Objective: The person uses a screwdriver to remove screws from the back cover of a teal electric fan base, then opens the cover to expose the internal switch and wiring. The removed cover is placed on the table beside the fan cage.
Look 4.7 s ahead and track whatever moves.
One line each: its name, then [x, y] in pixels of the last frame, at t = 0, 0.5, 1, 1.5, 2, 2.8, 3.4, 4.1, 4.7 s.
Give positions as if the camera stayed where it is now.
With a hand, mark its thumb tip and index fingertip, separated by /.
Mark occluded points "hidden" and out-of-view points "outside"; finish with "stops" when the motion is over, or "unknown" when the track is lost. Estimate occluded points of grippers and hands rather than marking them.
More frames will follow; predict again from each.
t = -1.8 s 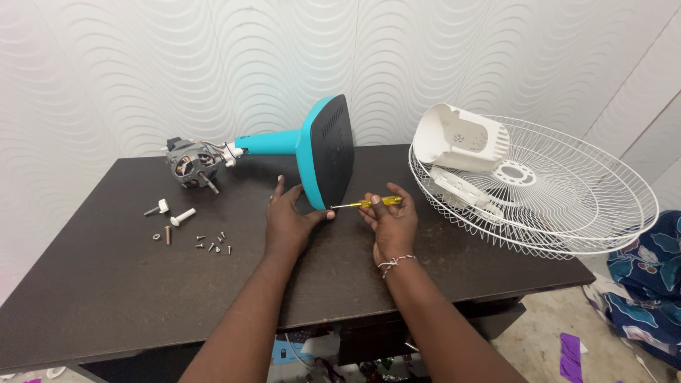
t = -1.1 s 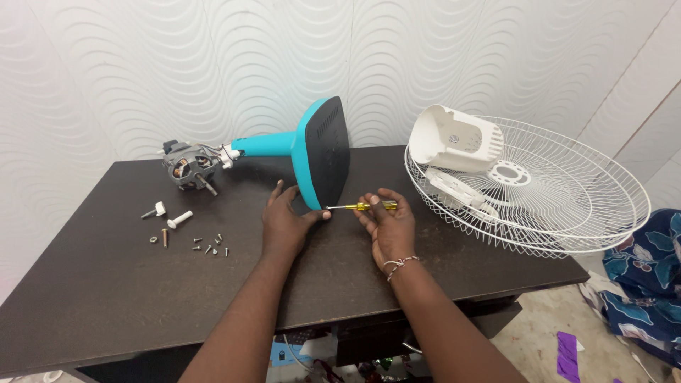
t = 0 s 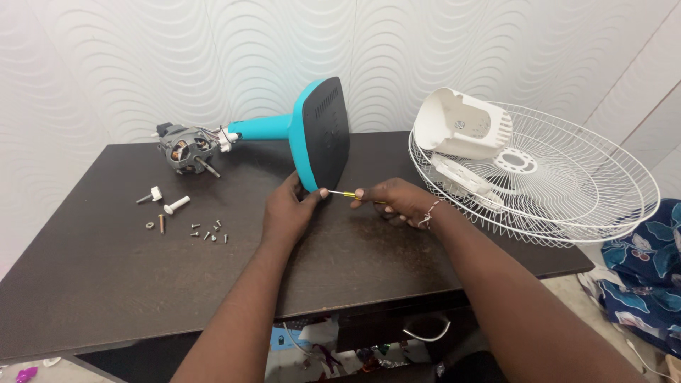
yellow-handled screwdriver: [352, 195] [357, 194] [358, 194] [362, 190] stops
right hand: [358, 193]/[356, 209] [358, 201]/[358, 191] [363, 186]/[377, 180] [367, 181]/[374, 181] [371, 187]/[382, 178] [373, 184]/[379, 173] [378, 184]/[385, 165] stops

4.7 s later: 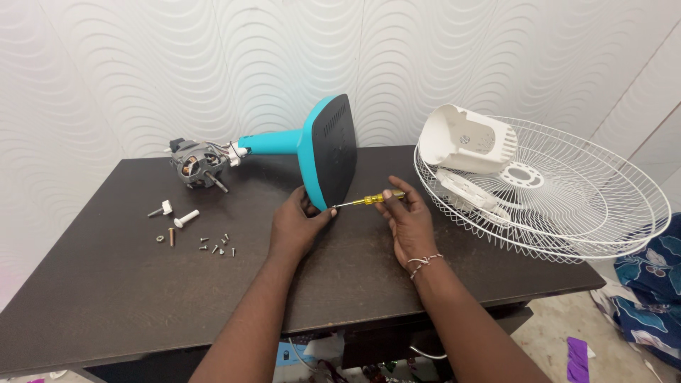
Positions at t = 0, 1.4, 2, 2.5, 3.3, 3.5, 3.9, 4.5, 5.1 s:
left hand: [334, 211]/[315, 188] [335, 212]/[314, 189] [335, 213]/[314, 188] [334, 210]/[316, 187] [342, 213]/[319, 189] [341, 212]/[319, 189] [342, 212]/[319, 188] [339, 211]/[321, 185] [342, 210]/[301, 168]
right hand: [385, 194]/[389, 178] [385, 191]/[394, 180] [389, 194]/[395, 180] [352, 209]/[352, 211] [344, 212]/[345, 210] [342, 213]/[345, 207] [345, 214]/[348, 207] [349, 202]/[348, 201] [348, 206]/[346, 204]

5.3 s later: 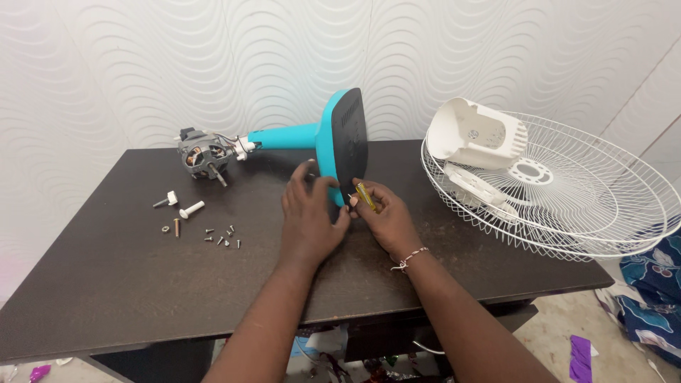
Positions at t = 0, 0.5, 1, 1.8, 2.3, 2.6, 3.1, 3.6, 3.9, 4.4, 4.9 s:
yellow-handled screwdriver: [367, 198] [365, 199] [366, 192] [366, 193] [366, 193] [368, 192] [376, 213] [378, 216] [377, 218] [381, 175] [362, 87]
small metal screw: [349, 205] [351, 202] [315, 211] [231, 234] hidden hidden hidden hidden hidden hidden hidden
left hand: [345, 210]/[332, 181] [348, 211]/[345, 200] [313, 218]/[309, 209] [219, 244]/[230, 230] [226, 238]/[229, 228] [236, 225]/[240, 217] [340, 169]/[315, 118] [329, 147]/[324, 107] [326, 136]/[323, 113] [325, 142]/[324, 116] [322, 140]/[307, 104]
right hand: [354, 200]/[351, 196] [353, 204]/[351, 196] [358, 196]/[352, 203] [359, 198]/[353, 207] [358, 198]/[352, 208] [363, 195]/[355, 208] [371, 190]/[360, 204] [371, 193]/[359, 209] [370, 193]/[358, 210] [388, 160]/[388, 147] [363, 74]/[380, 49]

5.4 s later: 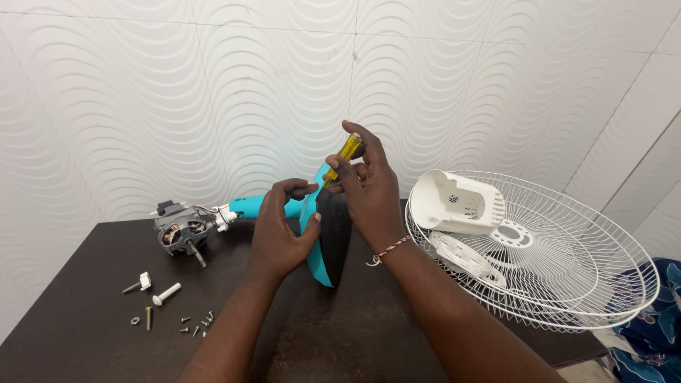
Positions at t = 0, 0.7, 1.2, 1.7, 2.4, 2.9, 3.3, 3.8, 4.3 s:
yellow-handled screwdriver: [338, 164] [337, 160] [335, 157] [330, 156] [315, 169] [279, 177] [268, 173] [249, 160] [263, 147]
teal fan base with stem and motor: [309, 215] [309, 216] [309, 215] [306, 218] [266, 224] [250, 219] [242, 226] [242, 232] [242, 232]
black vented base cover: [334, 226] [334, 226] [334, 226] [334, 226] [308, 247] [287, 259] stops
left hand: [317, 217]/[303, 185] [318, 219]/[305, 186] [318, 220]/[306, 187] [324, 225]/[307, 191] [274, 235]/[264, 205] [245, 227]/[240, 210] [249, 229]/[237, 208] [259, 227]/[253, 214] [262, 227]/[253, 214]
right hand: [329, 161]/[345, 125] [319, 161]/[341, 143] [315, 159]/[340, 140] [310, 160]/[335, 136] [301, 159]/[322, 141] [264, 168]/[289, 150] [245, 171]/[272, 141] [216, 166]/[243, 124] [237, 159]/[259, 119]

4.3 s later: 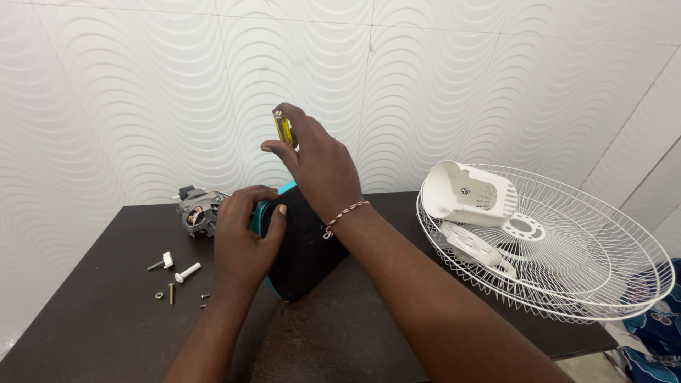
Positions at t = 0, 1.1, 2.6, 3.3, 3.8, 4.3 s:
yellow-handled screwdriver: [285, 133] [327, 142] [371, 208] [374, 233] [361, 254] [380, 233]
teal fan base with stem and motor: [262, 215] [311, 175] [306, 173] [309, 179] [305, 182] [300, 184]
black vented base cover: [306, 240] [316, 233] [319, 235] [316, 244] stops
left hand: [282, 209]/[273, 197] [305, 201]/[299, 183] [297, 212]/[293, 177] [286, 228]/[275, 182] [282, 230]/[268, 185] [283, 235]/[263, 188]
right hand: [261, 143]/[282, 106] [320, 152]/[327, 138] [356, 211]/[364, 213] [356, 233]/[362, 249] [343, 259]/[352, 278] [368, 238]/[374, 222]

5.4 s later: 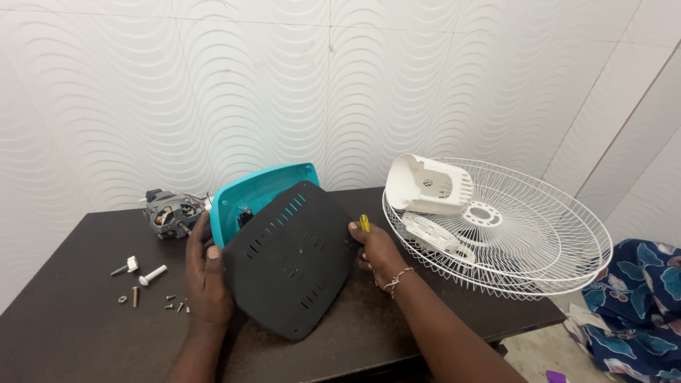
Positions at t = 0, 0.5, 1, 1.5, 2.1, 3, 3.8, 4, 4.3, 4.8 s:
yellow-handled screwdriver: [365, 224] [421, 177] [514, 213] [495, 225] [487, 224] [343, 262] [303, 248] [309, 243] [297, 263] [298, 265]
teal fan base with stem and motor: [253, 202] [233, 231] [264, 221] stops
black vented base cover: [293, 261] [321, 191] [477, 156] [500, 204] [526, 229] stops
left hand: [212, 246]/[206, 215] [201, 248]/[210, 219] [215, 245]/[214, 223] [220, 245]/[217, 223] [221, 247]/[215, 223] [246, 254]/[230, 236] [259, 252]/[238, 237] [255, 252]/[235, 236] [250, 248]/[234, 234] [254, 259]/[220, 226]
right hand: [351, 225]/[347, 230] [402, 172]/[396, 176] [516, 192]/[506, 194] [503, 217]/[496, 208] [494, 205]/[471, 209] [350, 232]/[331, 252] [313, 247]/[311, 242] [318, 243]/[318, 239] [301, 264]/[301, 260] [300, 264]/[299, 260]

